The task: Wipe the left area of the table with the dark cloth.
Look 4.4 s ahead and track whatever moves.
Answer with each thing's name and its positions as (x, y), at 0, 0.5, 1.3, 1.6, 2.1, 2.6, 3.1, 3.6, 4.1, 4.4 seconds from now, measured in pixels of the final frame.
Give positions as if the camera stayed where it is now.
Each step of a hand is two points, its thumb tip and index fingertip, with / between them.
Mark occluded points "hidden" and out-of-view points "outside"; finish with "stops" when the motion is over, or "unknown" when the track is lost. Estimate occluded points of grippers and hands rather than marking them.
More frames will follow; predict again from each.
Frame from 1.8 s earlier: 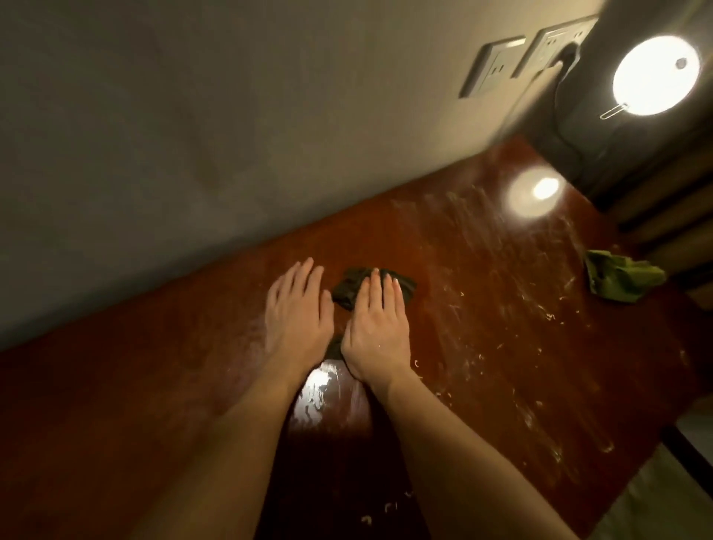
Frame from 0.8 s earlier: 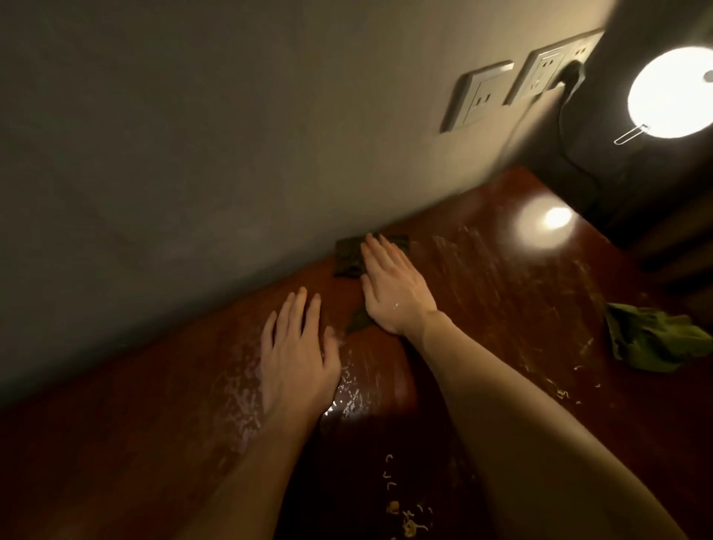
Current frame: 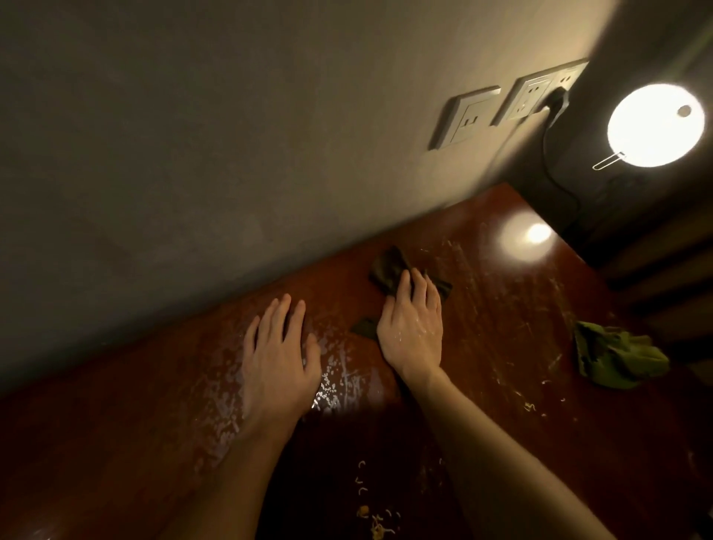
dark cloth: (401, 285) (401, 312) (408, 357) (404, 306) (435, 253) (453, 263) (456, 288) (454, 293) (461, 289) (458, 270)
left hand: (309, 335)/(294, 302) (309, 334)/(294, 301) (327, 340)/(330, 306) (329, 338)/(330, 305) (392, 299)/(376, 275) (392, 295)/(376, 271) (394, 294)/(376, 270) stops
right hand: (392, 296)/(410, 273) (393, 324)/(404, 293) (401, 364)/(414, 330) (395, 310)/(407, 280) (428, 263)/(441, 241) (446, 269)/(457, 245) (450, 297)/(460, 271) (450, 304)/(458, 276) (457, 302)/(467, 274) (454, 276)/(464, 250)

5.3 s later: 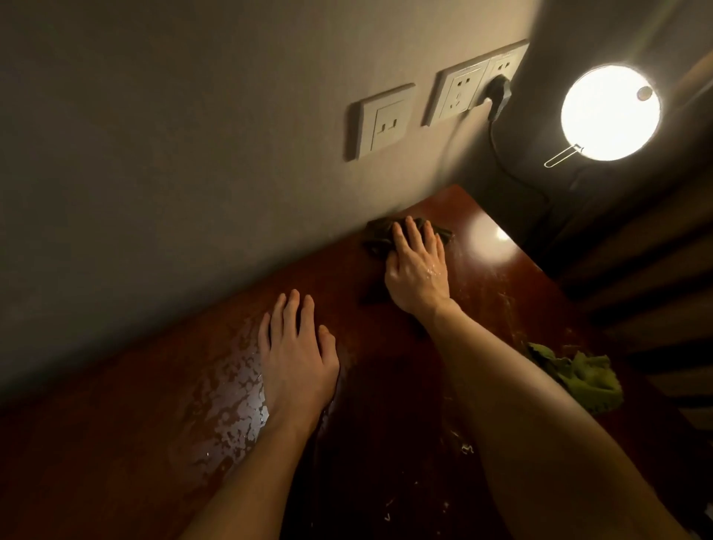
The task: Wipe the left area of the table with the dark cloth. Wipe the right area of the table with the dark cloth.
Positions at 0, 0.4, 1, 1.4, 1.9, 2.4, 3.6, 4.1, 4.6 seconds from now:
dark cloth: (401, 242) (423, 303) (409, 251) (441, 233) (436, 296) (452, 210) (476, 268) (481, 298) (487, 331)
green cloth: (585, 380) (585, 380) (585, 380) (585, 380) (585, 380) (585, 380) (585, 380) (585, 380) (483, 269)
left hand: (320, 325)/(303, 298) (320, 326)/(303, 299) (354, 292)/(343, 263) (357, 292)/(344, 263) (359, 290)/(344, 263) (359, 290)/(345, 262) (362, 290)/(345, 261) (565, 329)/(544, 293) (473, 268)/(479, 245)
right hand: (389, 253)/(398, 224) (405, 318)/(430, 291) (394, 262)/(407, 233) (425, 241)/(445, 221) (417, 311)/(436, 279) (434, 212)/(447, 193) (461, 271)/(484, 252) unknown

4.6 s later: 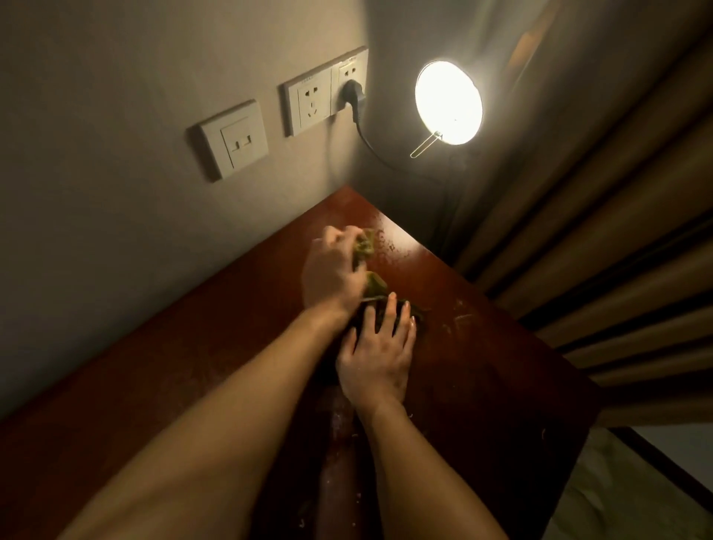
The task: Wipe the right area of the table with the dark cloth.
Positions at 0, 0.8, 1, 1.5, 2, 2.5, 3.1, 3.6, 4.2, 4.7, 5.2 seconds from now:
dark cloth: (384, 320) (413, 302) (411, 297) (416, 301) (444, 304) (437, 380) (446, 306) (498, 356) (527, 371) (524, 400) (511, 445)
green cloth: (363, 263) (274, 289) (262, 297) (260, 303) stops
left hand: (356, 264)/(357, 241) (283, 323)/(293, 292) (291, 321)/(305, 299) (308, 316)/(312, 292) (310, 317)/(312, 291) (329, 319)/(313, 287) stops
right hand: (351, 332)/(372, 304) (399, 307)/(431, 289) (395, 301)/(427, 282) (406, 311)/(431, 288) (431, 304)/(465, 296) (424, 390)/(458, 373) (435, 308)/(456, 282) (509, 376)/(492, 338) (526, 388)/(515, 352) (518, 418)/(515, 380) (498, 464)/(497, 421)

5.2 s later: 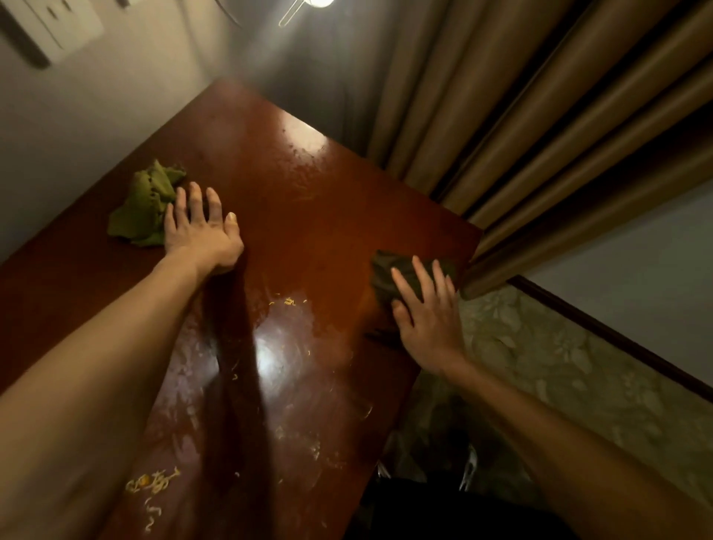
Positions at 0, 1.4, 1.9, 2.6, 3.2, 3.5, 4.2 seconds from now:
dark cloth: (408, 283) (357, 262) (281, 290) (245, 284) (182, 340) (140, 314) (107, 368)
left hand: (231, 215)/(207, 189) (233, 216)/(207, 187) (204, 255)/(203, 221) (168, 278)/(156, 249) (135, 282)/(133, 259) outside outside
right hand: (398, 299)/(396, 269) (346, 273)/(360, 242) (290, 313)/(270, 282) (261, 302)/(231, 275) (193, 359)/(160, 333) (132, 324)/(119, 289) (100, 388)/(92, 348)

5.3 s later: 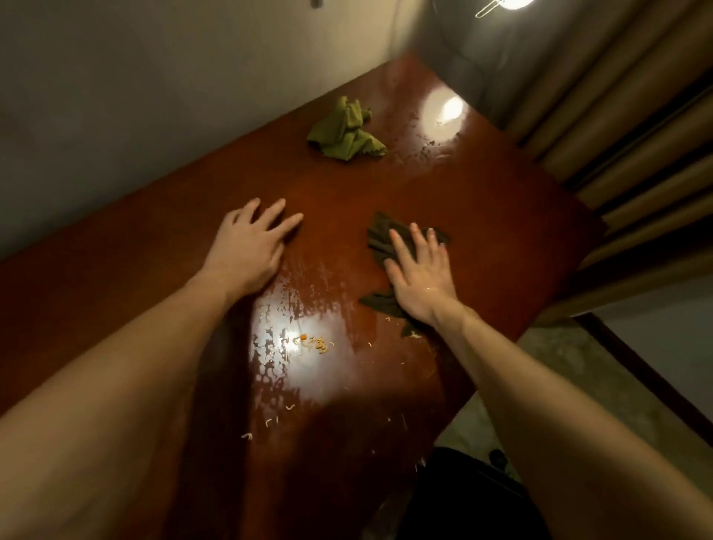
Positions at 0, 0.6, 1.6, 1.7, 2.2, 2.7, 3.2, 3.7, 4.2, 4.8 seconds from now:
dark cloth: (399, 258) (460, 253) (399, 294) (400, 274) (434, 271) (419, 273) (437, 251) (381, 272) (331, 300) (245, 335)
left hand: (284, 236)/(295, 205) (378, 250)/(357, 217) (383, 252)/(357, 219) (382, 249)/(358, 219) (381, 249)/(358, 219) (381, 249)/(357, 219) (378, 244)/(358, 218) (368, 237)/(356, 218) (310, 238)/(311, 212) (202, 302)/(181, 266)
right hand: (388, 259)/(396, 228) (455, 248)/(454, 225) (389, 299)/(412, 273) (392, 277)/(409, 250) (415, 291)/(423, 260) (407, 257)/(421, 260) (435, 271)/(434, 251) (384, 289)/(380, 270) (346, 317)/(336, 298) (267, 351)/(253, 329)

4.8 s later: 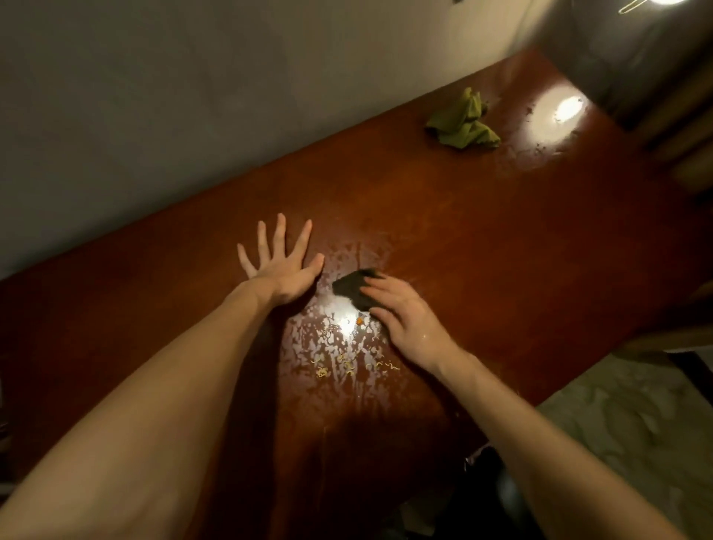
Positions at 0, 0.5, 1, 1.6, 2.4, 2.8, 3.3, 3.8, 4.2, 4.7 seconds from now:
dark cloth: (359, 288) (330, 299) (319, 215) (313, 202) (166, 333) (228, 260) (470, 261) (518, 342) (423, 335) (498, 347)
left hand: (325, 256)/(310, 224) (320, 247)/(311, 223) (321, 243)/(310, 221) (314, 237)/(297, 215) (121, 311)/(117, 290) (159, 321)/(118, 291) (225, 317)/(224, 279) (252, 329)/(241, 290) stops
right hand: (376, 305)/(365, 285) (342, 318)/(328, 297) (331, 231)/(322, 214) (322, 222)/(314, 203) (190, 340)/(168, 336) (249, 277)/(229, 257) (471, 289)/(471, 259) (513, 369)/(519, 338) (420, 369)/(429, 333) (495, 379)/(499, 347)

